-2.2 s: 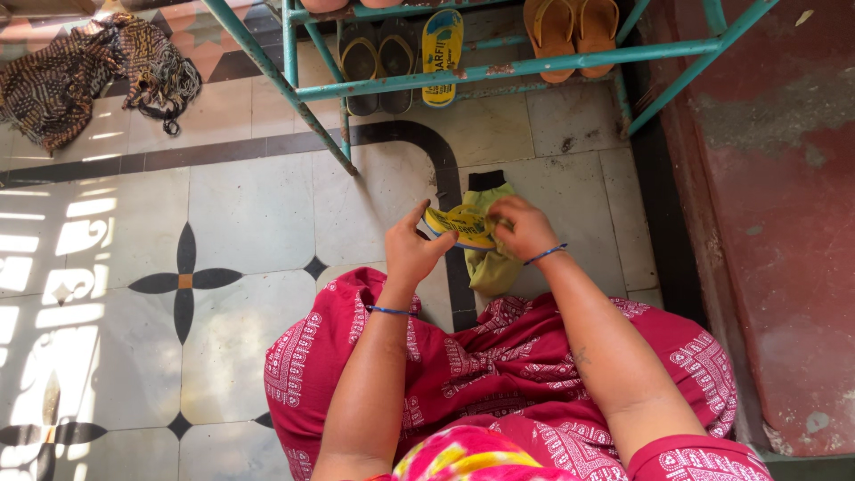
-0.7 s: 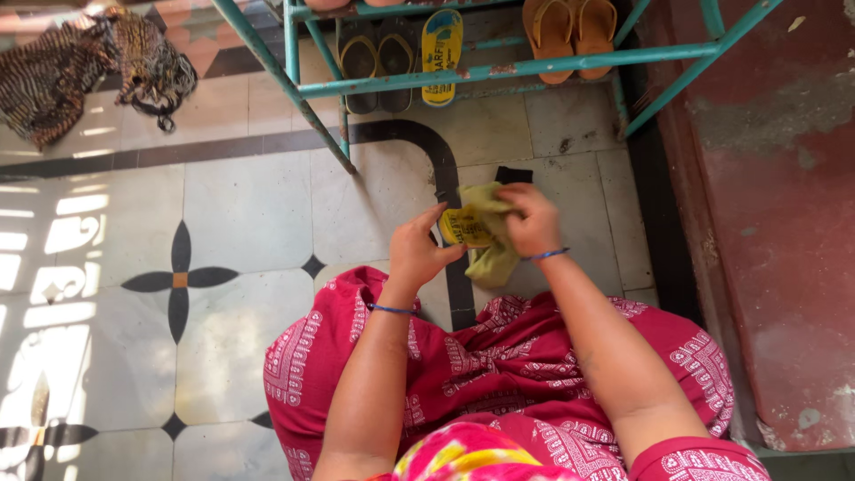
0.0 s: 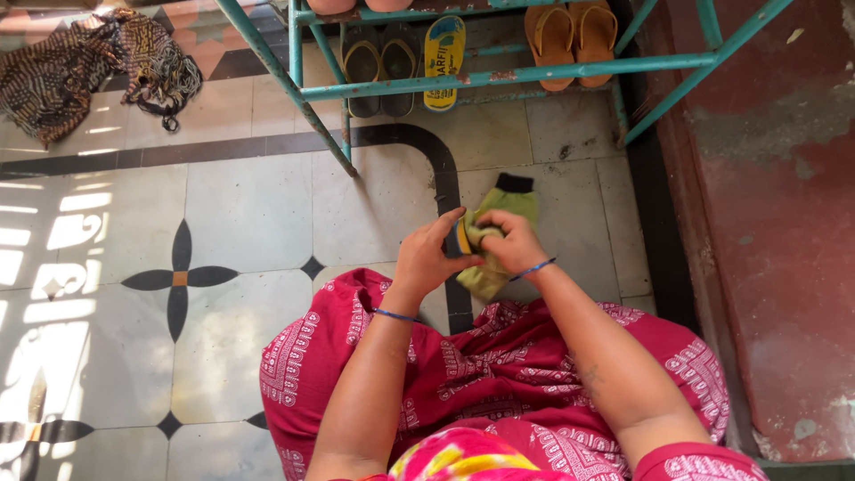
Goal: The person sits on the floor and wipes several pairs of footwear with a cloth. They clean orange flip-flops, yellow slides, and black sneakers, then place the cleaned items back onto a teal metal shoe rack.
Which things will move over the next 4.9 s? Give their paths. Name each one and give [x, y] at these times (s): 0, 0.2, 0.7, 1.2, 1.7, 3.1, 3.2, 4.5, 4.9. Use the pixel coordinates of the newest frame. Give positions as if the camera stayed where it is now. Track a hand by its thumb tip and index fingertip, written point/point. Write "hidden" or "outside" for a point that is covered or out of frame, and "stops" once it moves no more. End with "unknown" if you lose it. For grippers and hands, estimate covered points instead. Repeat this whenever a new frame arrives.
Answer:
yellow flip-flop with blue sole: [461, 238] [460, 234] [507, 212] [471, 233] [449, 231] [472, 196] [472, 196] [486, 203] [487, 196]
green cloth with black cuff: [500, 230] [482, 242] [521, 219] [504, 233] [494, 228] [513, 230] [516, 224] [507, 233] [511, 230]
left hand: [480, 262]/[460, 208] [483, 253]/[451, 207] [485, 265]/[458, 213] [452, 228]/[444, 213] [446, 218]/[439, 215] [434, 212]/[440, 209] [431, 210]/[439, 206] [462, 229]/[461, 208] [451, 221]/[448, 203]
right hand: [487, 239]/[480, 223] [483, 227]/[475, 206] [485, 235]/[471, 222] [519, 197]/[516, 187] [474, 236]/[468, 217] [476, 239]/[462, 219] [467, 247]/[451, 232] [548, 195]/[542, 170] [546, 192]/[541, 167]

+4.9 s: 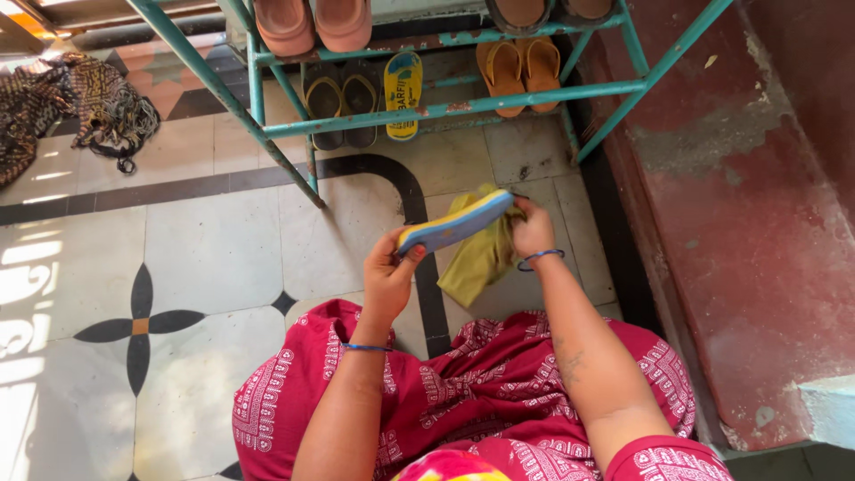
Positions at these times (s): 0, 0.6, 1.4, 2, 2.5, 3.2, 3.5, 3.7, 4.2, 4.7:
yellow flip-flop with blue sole: [456, 223] [462, 221] [464, 232] [410, 214] [375, 206] [424, 228] [421, 232] [406, 225] [459, 256] [444, 245]
green cloth with black cuff: [481, 254] [483, 248] [484, 254] [485, 238] [482, 242] [491, 237] [493, 242] [487, 246] [490, 232] [497, 227]
left hand: [423, 248]/[420, 231] [446, 272]/[438, 265] [429, 265]/[430, 234] [416, 247]/[418, 235] [379, 233]/[385, 222] [411, 243]/[425, 235] [403, 239]/[424, 237] [391, 239]/[415, 231] [451, 267]/[447, 245] [422, 254]/[455, 254]
right hand: [511, 216]/[504, 194] [507, 210]/[502, 186] [525, 216]/[507, 183] [465, 247]/[456, 222] [456, 261]/[445, 257] [449, 260]/[444, 243] [440, 276]/[427, 265] [452, 279]/[441, 274] [512, 216]/[493, 197] [529, 206]/[519, 175]

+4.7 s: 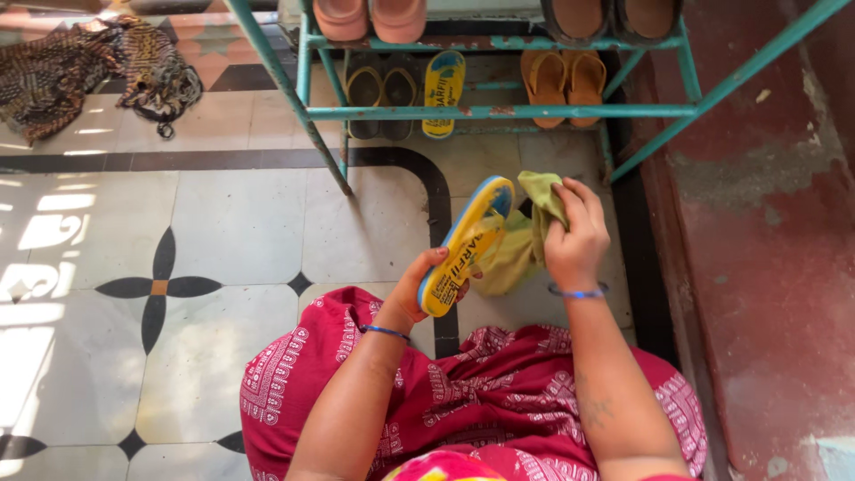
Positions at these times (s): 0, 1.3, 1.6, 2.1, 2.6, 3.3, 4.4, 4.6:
yellow flip-flop with blue sole: [466, 244] [493, 140] [501, 79] [483, 74] [479, 74] [482, 74] [482, 94] [482, 94]
green cloth with black cuff: [524, 234] [475, 269] [484, 262] [481, 260] [480, 264] [480, 259] [486, 272] [487, 273]
left hand: [443, 250]/[475, 255] [429, 216]/[406, 204] [432, 216]/[413, 206] [441, 217]/[426, 210] [441, 217]/[428, 211] [442, 218]/[429, 210] [439, 229]/[420, 215] [441, 232]/[422, 218]
right hand: [560, 217]/[554, 184] [470, 198]/[497, 167] [483, 131]/[518, 100] [469, 115]/[499, 89] [431, 126]/[425, 106] [475, 109]/[498, 85] outside outside

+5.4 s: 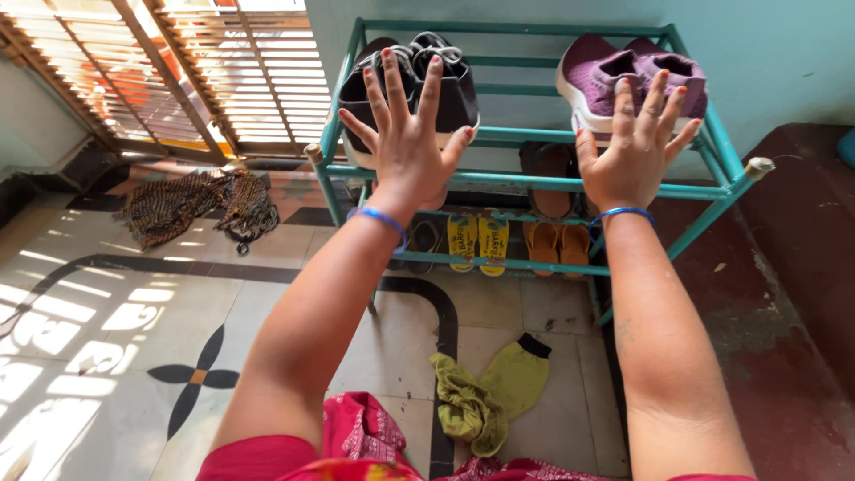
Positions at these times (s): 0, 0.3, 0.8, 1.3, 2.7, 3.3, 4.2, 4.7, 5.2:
pair of brown and black slides: [558, 179] [558, 179] [558, 179] [558, 179] [558, 179] [572, 176] [553, 210] [560, 216] [560, 216]
pair of pink slides: [430, 200] [430, 200] [430, 200] [430, 200] [431, 197] [416, 212] stops
left hand: [472, 130]/[438, 60] [460, 114]/[429, 69] [441, 109]/[414, 67] [430, 101]/[412, 68] [433, 105]/[417, 77] [424, 104]/[408, 75] stops
right hand: [583, 129]/[623, 82] [582, 134]/[620, 87] [578, 161]/[596, 136] [418, 209]/[417, 188] [395, 228]/[407, 203] [564, 185]/[568, 186] [551, 234]/[551, 219] [606, 107]/[641, 80] [596, 112]/[629, 79]

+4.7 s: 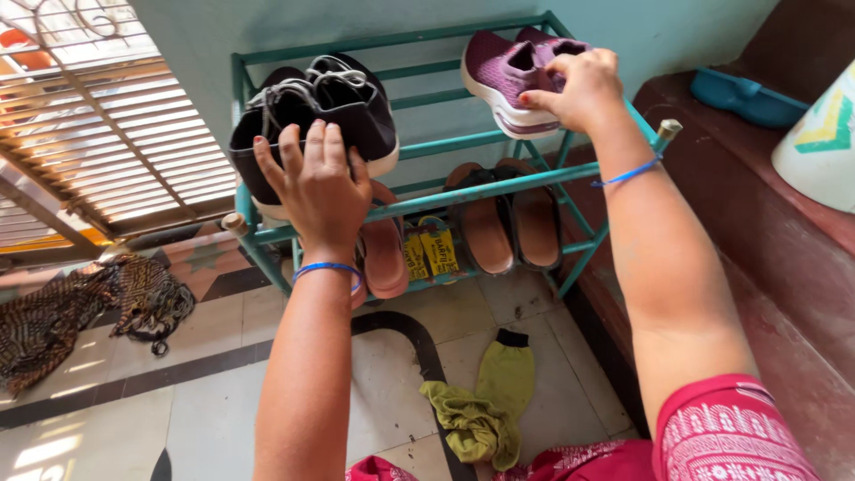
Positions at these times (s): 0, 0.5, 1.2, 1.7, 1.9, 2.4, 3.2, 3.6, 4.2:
pair of purple sneakers: [529, 77] [527, 78] [536, 102] [544, 107] [554, 111] [563, 114] stops
pair of black lace-up sneakers: [314, 127] [315, 127] [313, 121] [311, 122] [313, 123] [320, 127] [326, 127] [333, 141] [333, 152]
left hand: [349, 149]/[332, 126] [351, 148]/[330, 124] [350, 147]/[330, 130] [346, 148]/[328, 132] [346, 147]/[329, 132] [356, 162]/[337, 131] [388, 131]/[344, 106] [393, 160]/[345, 135] [419, 177]/[371, 132]
right hand: [524, 106]/[546, 74] [517, 113]/[536, 75] [539, 126]/[556, 93] [527, 128]/[564, 106] [526, 119]/[549, 103] [506, 146]/[514, 115] [450, 229]/[443, 184] stops

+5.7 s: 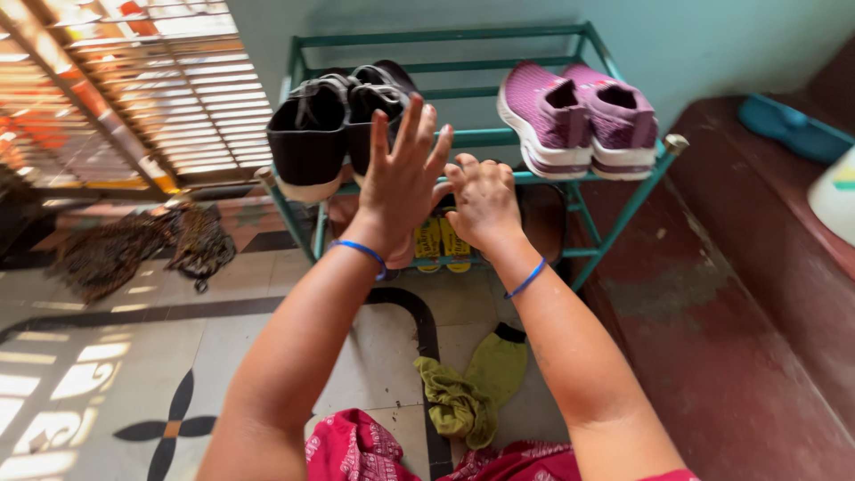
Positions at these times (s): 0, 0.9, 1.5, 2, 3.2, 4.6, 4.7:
pair of brown and black slides: [537, 222] [512, 207] [536, 212] [535, 209] [543, 216] stops
pair of pink slides: [363, 230] [363, 230] [363, 230] [363, 230] [344, 224] [374, 247] [374, 247]
left hand: [447, 188]/[440, 121] [444, 217]/[447, 140] [445, 216]/[446, 140] [442, 214]/[447, 137] [469, 211]/[463, 133] [459, 227]/[470, 167] [455, 237]/[464, 185]
right hand: [452, 214]/[449, 168] [491, 237]/[498, 219] [542, 214]/[537, 210] [538, 213]/[534, 205] [397, 226]/[409, 205] [584, 309]/[601, 297] [585, 307]/[602, 294]

